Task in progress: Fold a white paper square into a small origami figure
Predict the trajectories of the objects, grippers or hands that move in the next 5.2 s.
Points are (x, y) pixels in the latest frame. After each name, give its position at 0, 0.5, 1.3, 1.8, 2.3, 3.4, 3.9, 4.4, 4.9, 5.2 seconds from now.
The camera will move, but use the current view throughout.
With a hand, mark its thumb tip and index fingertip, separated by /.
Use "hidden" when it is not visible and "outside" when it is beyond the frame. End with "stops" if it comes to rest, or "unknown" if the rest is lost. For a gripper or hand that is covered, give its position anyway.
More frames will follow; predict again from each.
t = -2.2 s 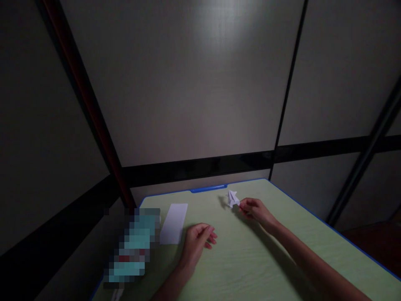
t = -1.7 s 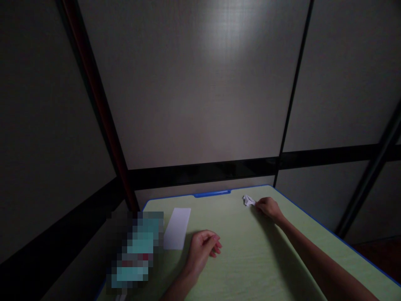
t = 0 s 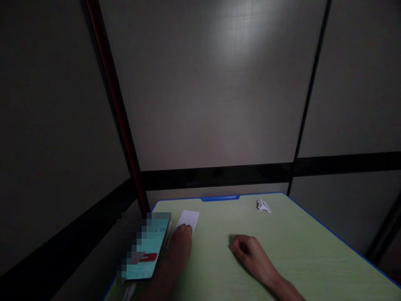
white paper sheet: (187, 224) (190, 226) (192, 227) (192, 227) (227, 228) (233, 253) (226, 259) (223, 248) (230, 246) (230, 247)
left hand: (186, 235)/(192, 234) (187, 244)/(190, 237) (188, 242)/(194, 233) (188, 235)/(194, 235) (214, 233)/(214, 240) (214, 234)/(216, 243) (211, 234)/(211, 238) (219, 238)/(216, 245) (213, 234)/(224, 242) (227, 245)/(230, 245)
right hand: (233, 243)/(237, 256) (233, 245)/(237, 257) (234, 245)/(236, 256) (235, 246)/(237, 257) (232, 246)/(237, 251) (236, 257)/(235, 250) (234, 271)/(230, 265) (234, 246)/(234, 256) (235, 236)/(238, 243) (236, 237)/(239, 245)

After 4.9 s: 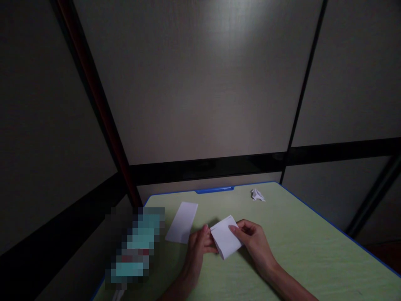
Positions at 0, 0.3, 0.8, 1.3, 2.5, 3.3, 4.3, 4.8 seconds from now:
white paper sheet: (226, 237) (226, 237) (226, 238) (226, 238) (226, 239) (228, 243) (219, 235) (216, 232)
left hand: (209, 226)/(219, 233) (222, 236)/(226, 235) (222, 236)/(225, 236) (220, 234)/(224, 238) (220, 234)/(223, 239) (225, 242)/(224, 250) (211, 229)/(211, 240) (209, 227)/(208, 239)
right hand: (231, 226)/(234, 233) (232, 227)/(235, 234) (231, 228)/(235, 236) (232, 227)/(234, 235) (232, 227)/(234, 236) (232, 228)/(245, 223) (228, 231)/(240, 225) (224, 235)/(226, 233)

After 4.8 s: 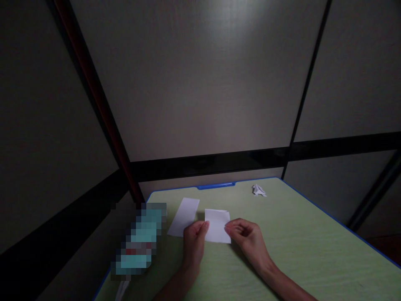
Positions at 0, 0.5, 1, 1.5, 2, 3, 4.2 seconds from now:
white paper sheet: (217, 227) (219, 226) (226, 229) (236, 267) (227, 253) (249, 266) (226, 236)
left hand: (210, 222)/(209, 234) (212, 222)/(212, 233) (222, 230)/(221, 240) (231, 243)/(227, 251) (218, 229)/(214, 241) (231, 245)/(230, 257) (217, 226)/(218, 234)
right hand: (225, 229)/(228, 227) (226, 228)/(225, 211) (235, 220)/(233, 220) (232, 243)/(238, 251) (245, 236)/(249, 243) (238, 230)/(246, 243) (241, 235)/(235, 235)

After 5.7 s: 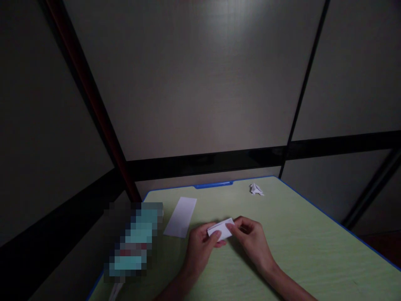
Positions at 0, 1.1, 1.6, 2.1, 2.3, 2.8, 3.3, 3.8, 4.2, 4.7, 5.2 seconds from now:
white paper sheet: (221, 231) (221, 232) (222, 231) (221, 233) (221, 234) (227, 236) (226, 234) (226, 234) (227, 235) (223, 233) (220, 229)
left hand: (222, 231)/(222, 225) (222, 231)/(222, 228) (222, 230)/(223, 229) (222, 232)/(222, 230) (222, 232)/(222, 232) (226, 236)/(226, 245) (227, 236)/(227, 245) (228, 236)/(228, 247) (228, 241)/(226, 253) (225, 236)/(218, 250) (222, 234)/(218, 248)
right hand: (229, 224)/(233, 232) (230, 223)/(231, 232) (229, 222)/(231, 233) (225, 226)/(233, 232) (224, 230)/(237, 232) (227, 228)/(241, 217) (226, 227)/(226, 234) (233, 217)/(232, 236) (228, 222)/(229, 236) (225, 226)/(224, 242) (224, 228)/(225, 244)

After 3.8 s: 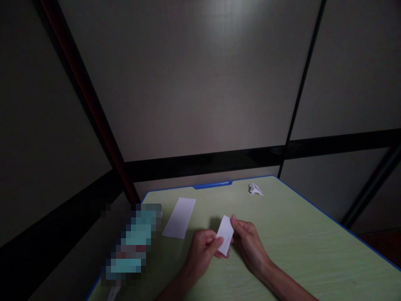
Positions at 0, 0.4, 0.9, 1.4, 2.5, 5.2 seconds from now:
white paper sheet: (224, 235) (226, 236) (222, 234) (219, 230) (226, 249) (210, 237)
left hand: (226, 237)/(226, 247) (226, 242)/(225, 254) (223, 237)/(216, 251) (221, 234)/(217, 249) (224, 241)/(219, 253) unknown
right hand: (231, 218)/(231, 237) (227, 223)/(228, 236) (223, 227)/(223, 243) (222, 229)/(224, 245) (224, 229)/(232, 241) (226, 233)/(230, 247)

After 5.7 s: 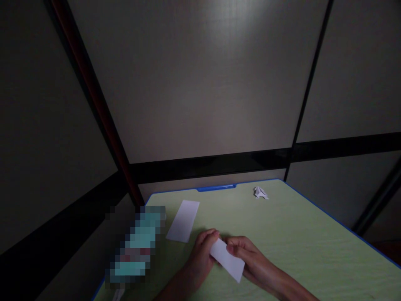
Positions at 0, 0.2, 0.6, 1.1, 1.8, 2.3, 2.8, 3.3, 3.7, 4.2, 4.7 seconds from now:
white paper sheet: (227, 259) (224, 255) (222, 244) (227, 263) (223, 250) (205, 230) (224, 239) (223, 239) (228, 242) (230, 242) (226, 239)
left hand: (216, 230)/(214, 237) (212, 222)/(207, 238) (219, 233)/(222, 244) (229, 254)/(237, 267) (222, 237)/(222, 241) (205, 225)/(204, 235) (224, 237)/(227, 241) (226, 239)/(226, 234) (233, 247)/(233, 241) (231, 245)/(234, 244) (230, 242)/(236, 244)
right hand: (228, 249)/(231, 261) (229, 245)/(229, 255) (226, 236)/(229, 249) (226, 242)/(233, 259) (225, 239)/(226, 257) (226, 240)/(231, 257) (229, 235)/(230, 250) (227, 234)/(229, 245) (228, 240)/(238, 245) (232, 234)/(238, 242) (231, 233)/(238, 240)

